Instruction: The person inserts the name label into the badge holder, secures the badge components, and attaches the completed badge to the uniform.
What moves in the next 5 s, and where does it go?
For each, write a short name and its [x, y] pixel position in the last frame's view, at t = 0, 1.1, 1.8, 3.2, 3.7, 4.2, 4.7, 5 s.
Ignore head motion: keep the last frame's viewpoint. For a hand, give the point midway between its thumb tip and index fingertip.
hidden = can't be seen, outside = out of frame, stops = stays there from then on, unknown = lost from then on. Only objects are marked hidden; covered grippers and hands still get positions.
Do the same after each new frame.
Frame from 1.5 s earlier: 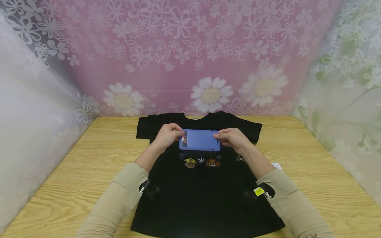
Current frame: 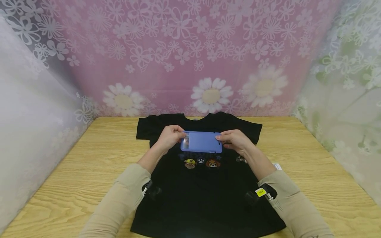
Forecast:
solid blue badge back cover: [205, 141] [206, 140] [207, 140] [217, 141] [222, 140] [237, 139] [240, 143] [239, 145]
right hand: [220, 138] [219, 136] [220, 137] [230, 137] [237, 135] [252, 134] [253, 138] [251, 141]

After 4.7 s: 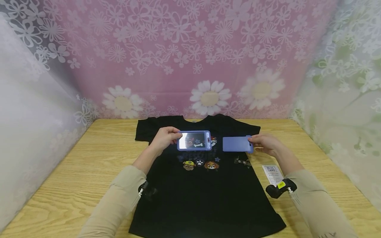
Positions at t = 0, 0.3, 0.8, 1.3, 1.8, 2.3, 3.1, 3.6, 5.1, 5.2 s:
white printed name label: [274, 175] [274, 175] [274, 175] [274, 175] [274, 175] [274, 175] [277, 177] [276, 177] [240, 138] [234, 136]
right hand: [251, 140] [249, 143] [252, 143] [262, 144] [273, 156] [274, 168] [276, 170] [276, 169] [251, 132] [247, 131]

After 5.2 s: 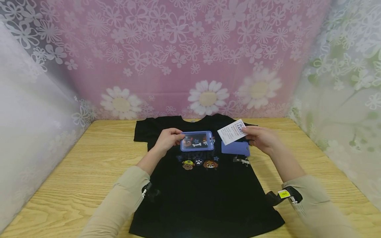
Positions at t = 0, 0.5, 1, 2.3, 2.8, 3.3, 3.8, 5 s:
white printed name label: [232, 132] [213, 135] [208, 138] [201, 137] [198, 138] [196, 140] [195, 140] [195, 143]
right hand: [245, 129] [226, 132] [219, 135] [215, 137] [212, 139] [210, 141] [213, 139] [242, 139]

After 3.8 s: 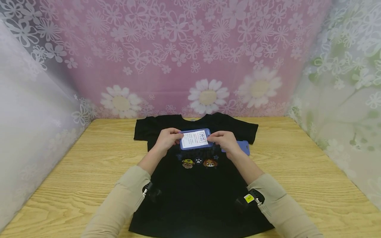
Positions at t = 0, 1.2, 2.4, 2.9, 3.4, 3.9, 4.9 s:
solid blue badge back cover: [242, 147] [242, 147] [236, 148] [236, 147] [240, 147] [244, 137] [225, 142]
right hand: [212, 138] [242, 138] [251, 142] [249, 144] [252, 144] [256, 136] [239, 139]

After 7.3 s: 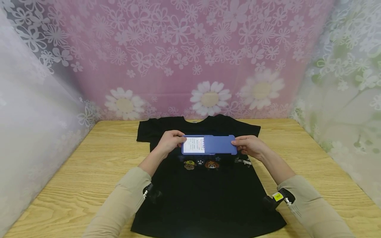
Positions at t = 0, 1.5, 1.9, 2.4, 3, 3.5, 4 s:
solid blue badge back cover: [220, 145] [218, 145] [216, 145] [212, 145] [208, 144] stops
right hand: [236, 142] [234, 143] [231, 143] [228, 143] [224, 142] stops

